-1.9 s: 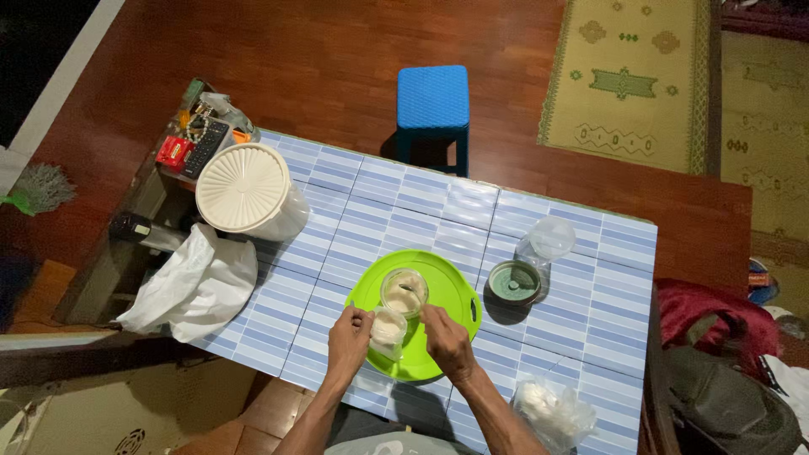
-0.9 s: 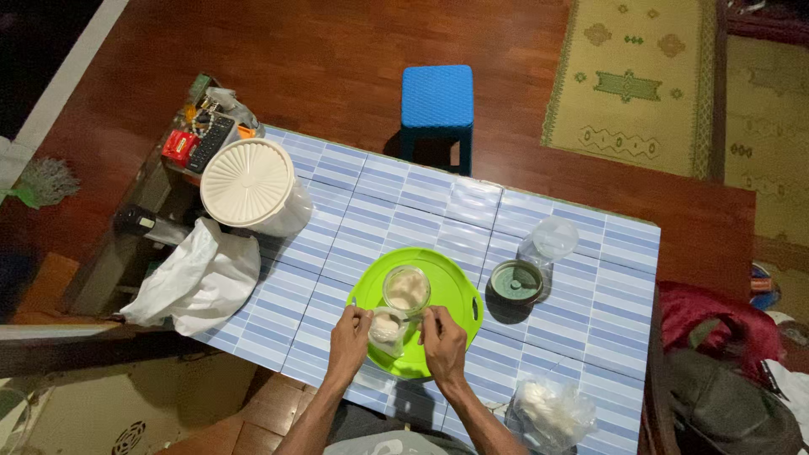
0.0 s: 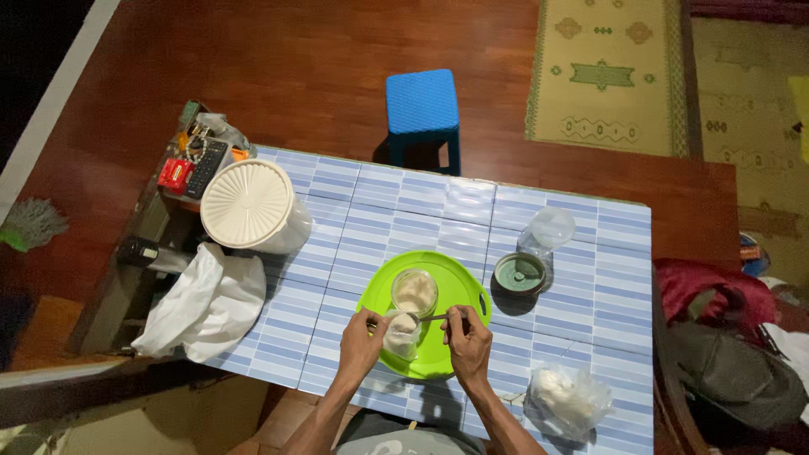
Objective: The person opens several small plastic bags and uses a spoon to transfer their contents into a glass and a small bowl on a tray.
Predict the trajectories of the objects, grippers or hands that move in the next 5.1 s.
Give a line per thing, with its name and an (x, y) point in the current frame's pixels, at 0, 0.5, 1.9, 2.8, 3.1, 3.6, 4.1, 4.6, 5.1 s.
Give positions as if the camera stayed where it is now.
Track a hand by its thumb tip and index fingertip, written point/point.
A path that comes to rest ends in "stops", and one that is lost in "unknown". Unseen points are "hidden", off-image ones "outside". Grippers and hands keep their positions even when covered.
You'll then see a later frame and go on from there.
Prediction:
metal spoon: (431, 317) (430, 319) (434, 301) (425, 322) (426, 319) (426, 318) (430, 320) (443, 297) (428, 298)
left hand: (388, 318)/(378, 323) (388, 318)/(381, 320) (406, 339)/(402, 353) (398, 334)/(395, 343) (396, 336)/(395, 343) stops
right hand: (452, 310)/(445, 314) (451, 310)/(445, 315) (451, 316)/(447, 305) (438, 311)/(434, 314) (443, 308)/(438, 313) (443, 308)/(439, 314) (452, 309)/(445, 313) (474, 287)/(467, 294) (443, 306)/(440, 298)

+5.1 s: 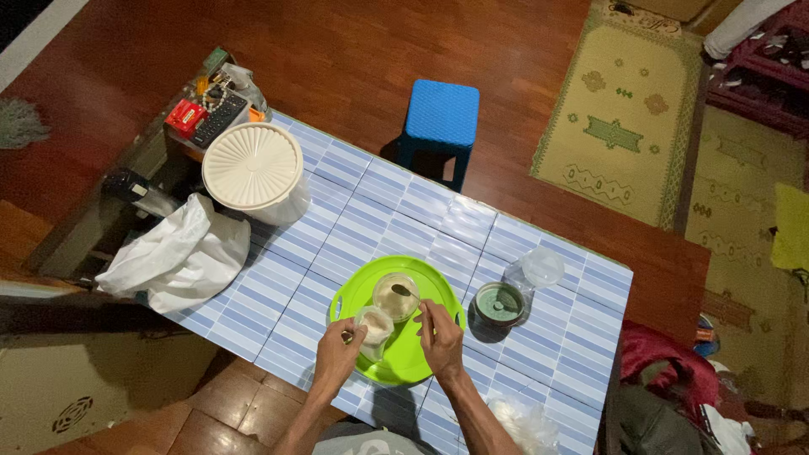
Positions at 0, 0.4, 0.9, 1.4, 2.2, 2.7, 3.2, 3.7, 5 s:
metal spoon: (412, 297) (399, 313) (387, 322) (402, 323) (405, 327) (409, 325) (429, 306) (415, 304) (393, 329)
right hand: (425, 309)/(424, 300) (426, 325)/(425, 318) (396, 332)/(397, 324) (427, 320)/(418, 323) (434, 322)/(425, 326) (439, 321)/(429, 324) (459, 308)/(449, 309) (426, 324)/(424, 311) (410, 322)/(405, 323)

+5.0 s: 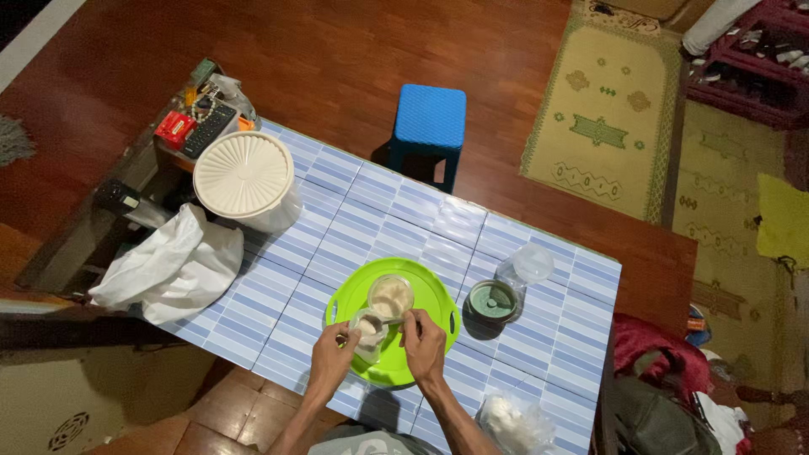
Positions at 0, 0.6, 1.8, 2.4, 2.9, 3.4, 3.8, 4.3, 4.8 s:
metal spoon: (391, 322) (400, 320) (420, 291) (381, 334) (378, 330) (393, 323) (396, 320) stops
right hand: (407, 315)/(402, 316) (426, 313)/(417, 318) (441, 296)/(433, 295) (393, 346)/(390, 333) (389, 351)/(385, 336) (409, 317)/(402, 319) (419, 314)/(411, 319) (422, 313)/(414, 318) (426, 312)/(418, 317)

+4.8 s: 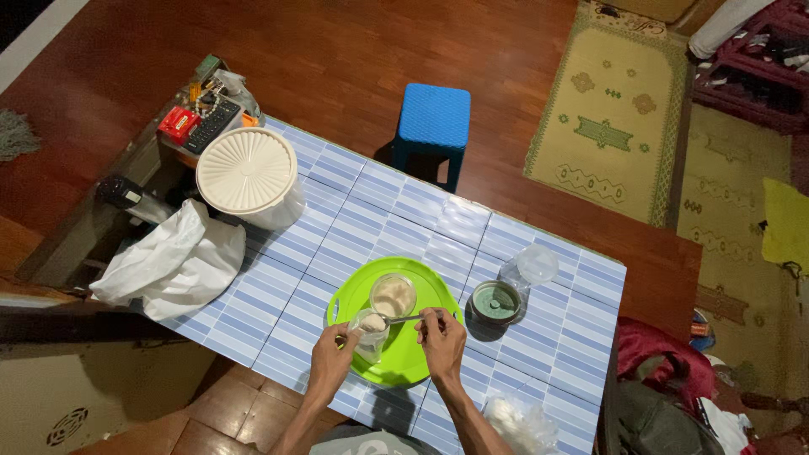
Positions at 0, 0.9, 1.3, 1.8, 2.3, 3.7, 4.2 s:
metal spoon: (401, 318) (423, 294) (407, 296) (382, 326) (393, 325) (405, 318) (417, 293)
right hand: (427, 311)/(419, 317) (444, 295)/(435, 296) (421, 318)/(419, 304) (391, 348)/(385, 331) (406, 319)/(402, 320) (436, 312)/(426, 315) (437, 305)/(433, 295)

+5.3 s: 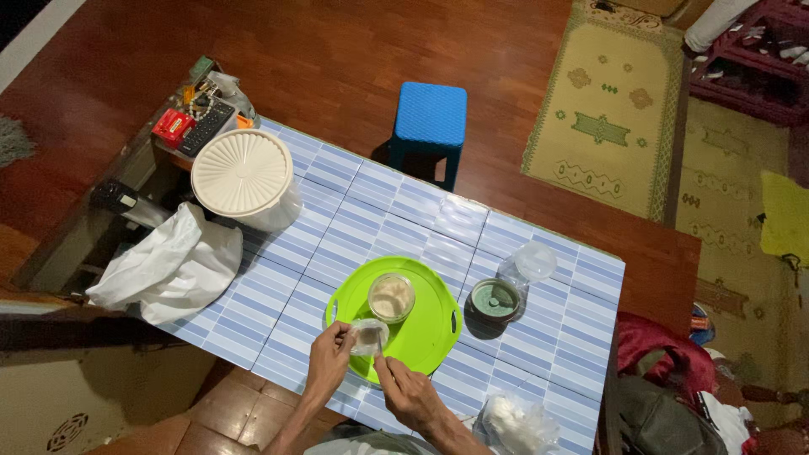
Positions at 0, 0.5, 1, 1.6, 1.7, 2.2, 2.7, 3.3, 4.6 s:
metal spoon: (378, 348) (385, 323) (388, 324) (398, 318) (398, 318) (399, 317) (422, 295) (404, 302) (395, 319)
left hand: (353, 332)/(353, 334) (346, 323)/(344, 324) (355, 320)/(350, 320) (356, 328)/(353, 313) (352, 327)/(357, 318) (353, 327)/(350, 306) (357, 330)/(349, 307) (357, 332)/(350, 306) (354, 328)/(356, 308)
right hand: (391, 379)/(379, 355) (392, 330)/(391, 325) (397, 332)/(397, 327) (421, 315)/(413, 316) (421, 315)/(413, 316) (426, 313)/(418, 314) (448, 298)/(438, 299) (420, 324)/(420, 315) (416, 313)/(408, 317)

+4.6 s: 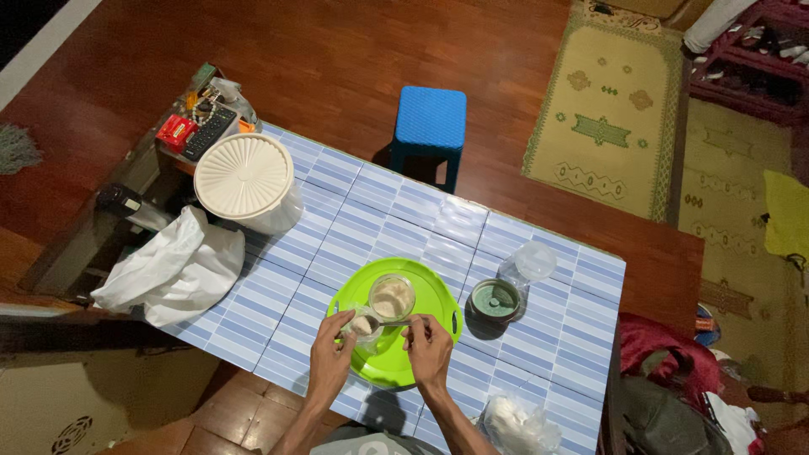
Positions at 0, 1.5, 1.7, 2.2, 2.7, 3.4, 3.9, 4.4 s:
metal spoon: (393, 324) (418, 305) (416, 295) (384, 315) (375, 320) (391, 321) stops
right hand: (414, 318)/(406, 321) (445, 303)/(434, 305) (433, 303)/(429, 298) (407, 332)/(406, 324) (380, 334)/(380, 323) (411, 315)/(405, 318) (420, 314)/(412, 319) (423, 314)/(415, 319)

